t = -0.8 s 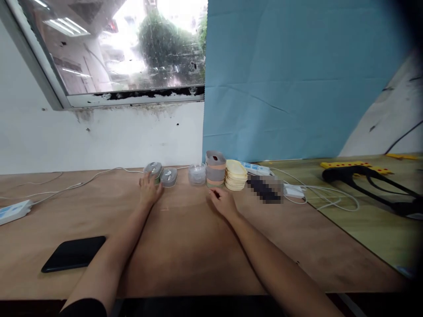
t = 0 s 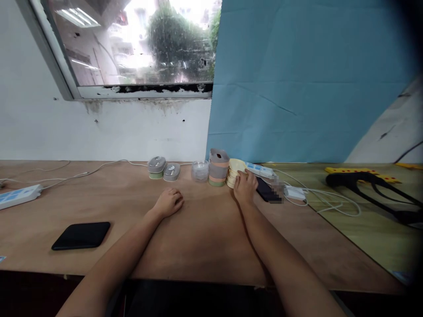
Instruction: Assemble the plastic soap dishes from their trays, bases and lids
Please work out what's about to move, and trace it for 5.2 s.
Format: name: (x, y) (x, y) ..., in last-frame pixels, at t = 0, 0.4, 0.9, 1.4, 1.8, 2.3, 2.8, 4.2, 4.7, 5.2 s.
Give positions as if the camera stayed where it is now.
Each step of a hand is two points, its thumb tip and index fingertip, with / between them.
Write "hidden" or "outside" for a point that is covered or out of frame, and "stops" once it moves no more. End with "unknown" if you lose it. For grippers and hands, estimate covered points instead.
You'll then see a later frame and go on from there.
cream soap dish tray: (238, 166) (237, 167) (238, 166) (239, 164) (242, 160) (188, 178) (189, 191) (191, 210) stops
gray slotted soap dish base: (219, 156) (219, 156) (219, 156) (219, 156) (219, 156) (219, 156) (219, 156) (191, 190) (194, 194) (193, 196)
left hand: (183, 201)/(183, 201) (183, 203)/(183, 203) (183, 203)/(183, 203) (186, 205)/(186, 202) (185, 205)/(186, 202) (180, 195)/(168, 176) (176, 190)/(175, 190) (180, 195)/(175, 180) (182, 197)/(180, 183) (183, 198)/(182, 188)
right hand: (238, 178)/(238, 172) (238, 178)/(237, 176) (239, 178)/(237, 177) (240, 177)/(240, 177) (243, 176)/(244, 176) (201, 195)/(200, 192) (212, 184)/(212, 178) (208, 187)/(206, 189) (212, 184)/(209, 185) (207, 186)/(205, 187)

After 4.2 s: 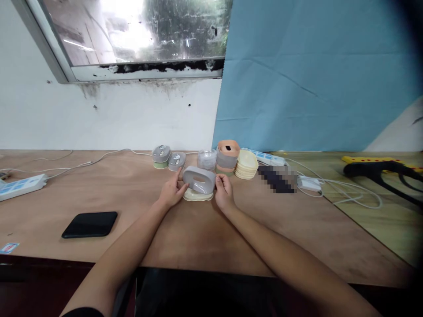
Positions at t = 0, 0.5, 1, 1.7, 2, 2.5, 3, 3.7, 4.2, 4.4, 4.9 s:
gray slotted soap dish base: (199, 180) (202, 184) (201, 186) (198, 189) (198, 191) stops
clear soap dish lid: (207, 156) (207, 156) (207, 156) (207, 156) (207, 156) (207, 156) (206, 155) (199, 152) (196, 181) stops
left hand: (187, 184)/(182, 169) (189, 187)/(186, 172) (190, 188)/(189, 177) (186, 185)/(187, 182) (186, 185)/(185, 180) (187, 186)/(187, 181) (188, 186)/(188, 183) (187, 185)/(186, 179) (185, 182)/(183, 171) (184, 181)/(182, 169) (193, 191)/(187, 174)
right hand: (217, 177)/(214, 179) (222, 173)/(218, 174) (215, 175)/(213, 177) (210, 182)/(209, 183) (225, 168)/(224, 164) (211, 160)/(206, 153) (208, 159)/(205, 157) (209, 160)/(208, 159) (208, 179)/(210, 178) (209, 179)/(213, 185) (208, 180)/(215, 192)

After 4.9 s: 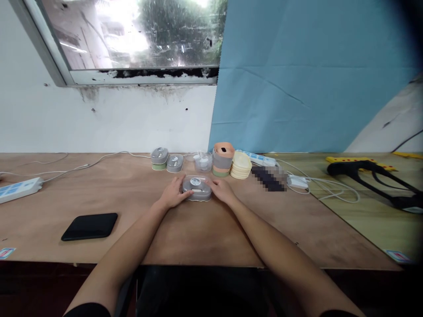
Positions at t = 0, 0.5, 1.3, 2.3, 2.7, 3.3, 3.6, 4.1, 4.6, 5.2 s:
gray slotted soap dish base: (197, 192) (197, 192) (195, 191) (169, 162) (175, 158) stops
clear soap dish lid: (196, 183) (196, 185) (194, 184) (167, 156) (174, 153) stops
cream soap dish tray: (242, 160) (242, 160) (242, 160) (242, 160) (242, 160) (242, 160) (242, 160) (244, 159) (229, 159) (197, 180)
left hand: (192, 191)/(185, 175) (192, 194)/(186, 178) (188, 201)/(187, 178) (172, 168)/(158, 153) (182, 161)/(170, 153) (178, 163)/(178, 155) (186, 169)/(176, 155) (196, 190)/(193, 174) (197, 189)/(190, 170) (189, 181)/(187, 173)
right hand: (206, 180)/(212, 192) (205, 182)/(210, 192) (204, 172)/(208, 179) (204, 163)/(202, 163) (203, 167)/(199, 163) (237, 173)/(235, 167) (241, 171)/(240, 164) (248, 169)/(245, 167) (236, 179)/(236, 176) (231, 178)/(232, 170)

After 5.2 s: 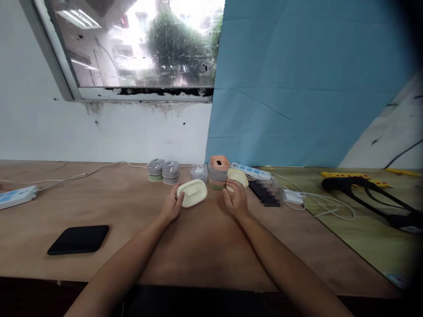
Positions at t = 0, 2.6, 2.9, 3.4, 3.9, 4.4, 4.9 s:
cream soap dish tray: (192, 193) (192, 214) stops
pink slotted soap dish base: (219, 163) (193, 191) (195, 193) (200, 199) (197, 200) (195, 204) (194, 205)
left hand: (183, 194)/(182, 185) (187, 201)/(186, 196) (188, 202)/(186, 199) (183, 194)/(185, 196) (182, 191)/(184, 197) (186, 197)/(183, 200) (182, 198)/(187, 190)
right hand: (225, 192)/(226, 184) (207, 197)/(206, 194) (211, 191)/(209, 190) (211, 192)/(208, 190) (207, 191)/(203, 192) (204, 196)/(204, 200) (203, 199)/(207, 204)

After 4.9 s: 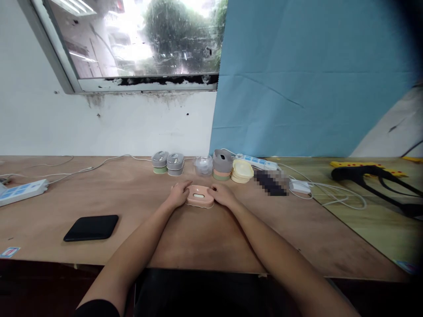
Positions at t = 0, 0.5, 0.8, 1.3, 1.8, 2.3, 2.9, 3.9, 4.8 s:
cream soap dish tray: (200, 206) (200, 206) (200, 206) (200, 206) (200, 206) (200, 206) (200, 206) hidden (201, 196)
clear soap dish lid: (204, 163) (204, 163) (202, 162) (189, 178) (199, 185) (199, 189) (199, 190) (197, 187) (202, 181)
left hand: (188, 189)/(192, 181) (187, 189)/(192, 182) (187, 189)/(192, 184) (188, 182)/(178, 168) (186, 182)/(186, 176) (188, 186)/(189, 185) (186, 186)/(187, 191) (188, 183)/(187, 180) (190, 183)/(184, 172)
right hand: (208, 189)/(212, 194) (203, 171)/(201, 168) (202, 170)/(200, 167) (200, 183)/(204, 185) (209, 181)/(216, 193) (208, 188)/(217, 196) (208, 189)/(204, 182) (203, 202)/(204, 176) (210, 182)/(207, 178)

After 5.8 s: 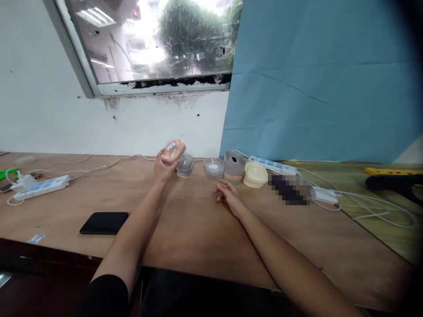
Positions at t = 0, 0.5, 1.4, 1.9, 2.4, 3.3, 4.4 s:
cream soap dish tray: (256, 172) (256, 172) (256, 171) (260, 168) (241, 178) (203, 198) (204, 202)
gray slotted soap dish base: (235, 159) (235, 159) (235, 159) (235, 159) (235, 159) (235, 159) (201, 181)
left hand: (178, 161)/(164, 149) (175, 157)/(161, 147) (200, 195)/(198, 179) (201, 199)/(201, 182) (203, 198)/(202, 180) (195, 189)/(198, 186) (194, 188)/(188, 173)
right hand: (218, 184)/(218, 180) (215, 187)/(216, 182) (249, 178)/(257, 171) (257, 176)/(261, 172) unknown

